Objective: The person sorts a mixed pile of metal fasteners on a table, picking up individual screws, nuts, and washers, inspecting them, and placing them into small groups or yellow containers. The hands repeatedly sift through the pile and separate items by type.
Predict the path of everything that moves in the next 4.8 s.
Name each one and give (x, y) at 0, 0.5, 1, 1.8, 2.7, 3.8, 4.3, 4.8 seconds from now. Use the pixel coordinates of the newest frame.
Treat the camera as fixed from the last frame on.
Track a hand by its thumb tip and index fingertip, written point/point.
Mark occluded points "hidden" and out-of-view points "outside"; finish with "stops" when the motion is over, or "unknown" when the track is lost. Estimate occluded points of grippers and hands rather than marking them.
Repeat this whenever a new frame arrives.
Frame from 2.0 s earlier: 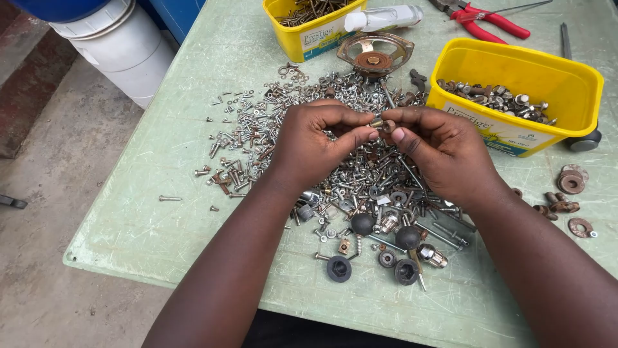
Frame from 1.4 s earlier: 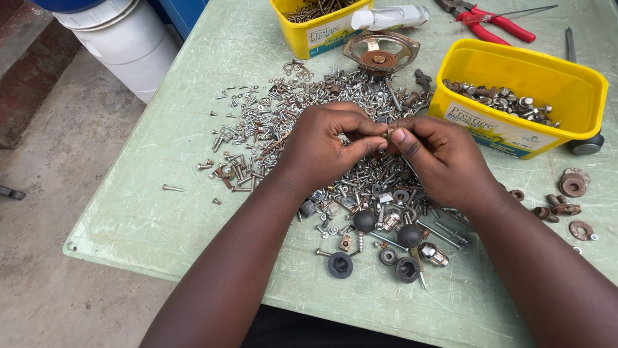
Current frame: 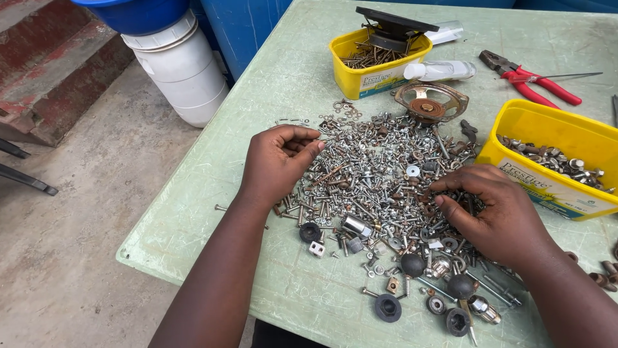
short brass bolt: (321, 141) (321, 138) (315, 133) (301, 124) (318, 146) (337, 168) (339, 172) (340, 172)
left hand: (322, 145)/(321, 134) (323, 141)/(321, 132) (316, 138)/(313, 128) (302, 129)/(298, 121) (318, 150)/(320, 141) (338, 173)/(339, 160) stops
right hand: (438, 200)/(433, 188) (437, 200)/(432, 189) (436, 201)/(430, 190) (434, 203)/(428, 192) (456, 183)/(446, 172) (421, 208)/(424, 180) (378, 255)/(378, 206) (499, 157)/(481, 147)

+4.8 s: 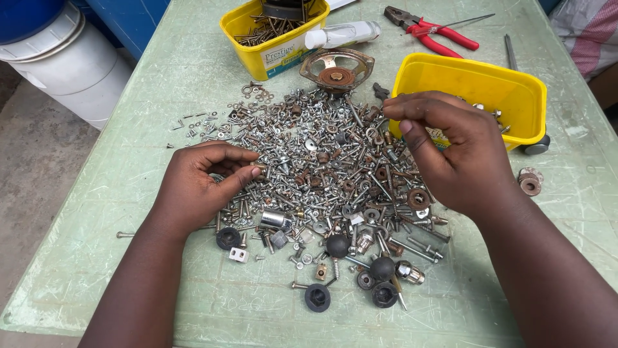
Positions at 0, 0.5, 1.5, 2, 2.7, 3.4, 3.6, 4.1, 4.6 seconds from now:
short brass bolt: (259, 166) (258, 167) (263, 168) (343, 136) (350, 151) (353, 149) (359, 156) (353, 150) (353, 150)
left hand: (258, 173)/(258, 157) (257, 174)/(257, 158) (263, 174)/(263, 160) (341, 141)/(343, 127) (348, 156)/(347, 147) (352, 151)/(349, 141) (358, 157)/(357, 147) (353, 152)/(351, 142) (349, 153)/(347, 144)
right hand: (404, 122)/(385, 114) (430, 175)/(415, 185) (373, 190)/(371, 185) (349, 182)/(350, 175) (362, 156)/(357, 140) (366, 151)/(363, 133) (377, 140)/(365, 118) (363, 157)/(357, 141) (367, 154)/(364, 140)

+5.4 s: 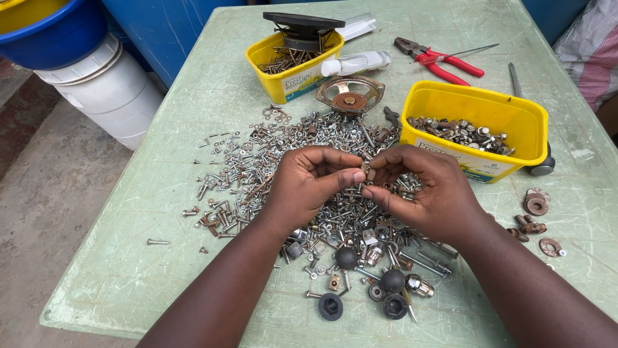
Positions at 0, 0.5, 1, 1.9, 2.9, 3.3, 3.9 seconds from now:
short brass bolt: (364, 169) (366, 170) (343, 149) (355, 165) (362, 172) stops
rusty hex nut: (371, 174) (373, 173) (391, 167) hidden hidden hidden hidden
left hand: (364, 176)/(361, 160) (362, 174)/(364, 159) (338, 154)/(338, 139) (350, 171)/(351, 158) (357, 174)/(357, 162) (361, 175)/(361, 163) (362, 175)/(363, 162)
right hand: (367, 190)/(369, 165) (395, 152)/(376, 179) (390, 174)/(386, 161) (394, 205)/(388, 202) (368, 179)/(366, 162) (374, 165)/(365, 163) (371, 180)/(372, 161)

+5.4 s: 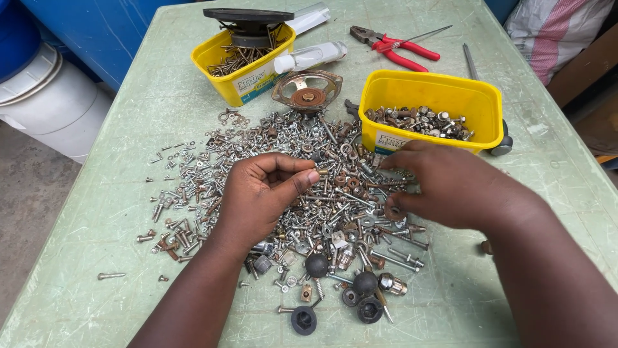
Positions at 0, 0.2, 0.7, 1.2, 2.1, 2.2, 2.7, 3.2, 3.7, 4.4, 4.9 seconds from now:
short brass bolt: (322, 172) (320, 173) (305, 169) (311, 176) (246, 158) (249, 159) hidden hidden hidden hidden hidden
left hand: (315, 177)/(314, 167) (316, 177)/(314, 166) (300, 172)/(302, 162) (309, 180)/(312, 171) (238, 161)/(246, 159) (243, 165)/(250, 160) (253, 167)/(261, 162) (273, 175)/(280, 170) (277, 178)/(282, 172) (283, 181)/(288, 174) (283, 183)/(289, 176)
right hand: (392, 202)/(382, 166) (354, 213)/(358, 171) (315, 237)/(311, 206) (432, 141)/(463, 135) (318, 252)/(310, 182) (315, 264)/(304, 188) (343, 198)/(342, 171) (377, 227)/(372, 197) (346, 226)/(345, 211) (404, 243)/(411, 239) (381, 254)/(395, 247)

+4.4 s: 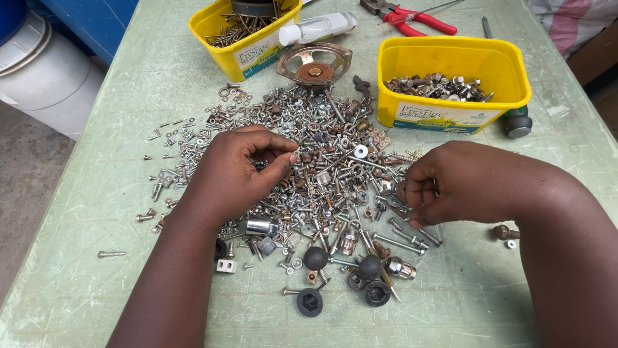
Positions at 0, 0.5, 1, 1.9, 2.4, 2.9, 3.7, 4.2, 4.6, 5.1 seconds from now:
left hand: (291, 158)/(297, 150) (291, 160)/(297, 152) (292, 154)/(299, 146) (275, 146)/(283, 138) (259, 134)/(264, 127) (234, 130)/(245, 133) (259, 145)/(263, 142) (280, 154)/(278, 146) (326, 195)/(321, 160) (271, 127)/(273, 121)
right hand: (416, 225)/(424, 220) (392, 235)/(406, 228) (312, 295)/(291, 253) (303, 234)/(287, 227) (360, 180)/(346, 174) (313, 216)/(298, 194) (340, 155)/(331, 143) (343, 157)/(333, 148) (336, 168)/(325, 159) (342, 163)/(338, 147)

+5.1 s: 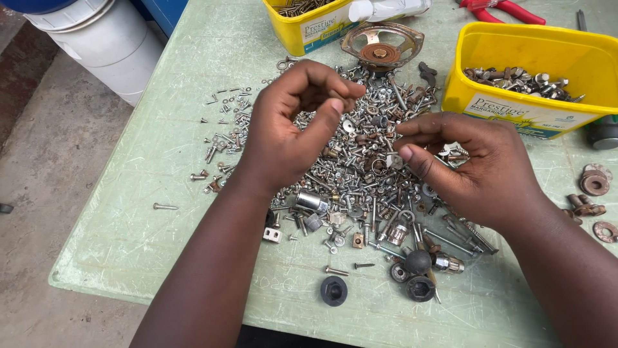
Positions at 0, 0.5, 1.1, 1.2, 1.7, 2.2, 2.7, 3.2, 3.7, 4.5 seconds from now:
brown threaded nut: hidden hidden (362, 132) (362, 128) (365, 147) (364, 144) (382, 147) (392, 160) (375, 140) (372, 139)
rusty hex-head bolt: (568, 241) (568, 241) (568, 241) (568, 241) (568, 241) (568, 241) (568, 241) (563, 225) (390, 132) (390, 130)
left hand: (340, 103)/(344, 96) (349, 112)/(354, 96) (359, 140)/(361, 120) (360, 140)/(361, 121) (369, 164)/(375, 144) (363, 160)/(374, 137) (380, 155)/(389, 139) (388, 164)/(400, 153) (372, 144)/(380, 130) (369, 145)/(379, 131)
right hand: (403, 152)/(400, 135) (481, 164)/(469, 163) (528, 158)/(513, 155) (549, 161)/(530, 157) (609, 164)/(586, 164) (585, 163)/(568, 164) (613, 217)/(588, 201) (563, 210)/(564, 207) (395, 134)/(391, 116) (400, 142)/(401, 110)

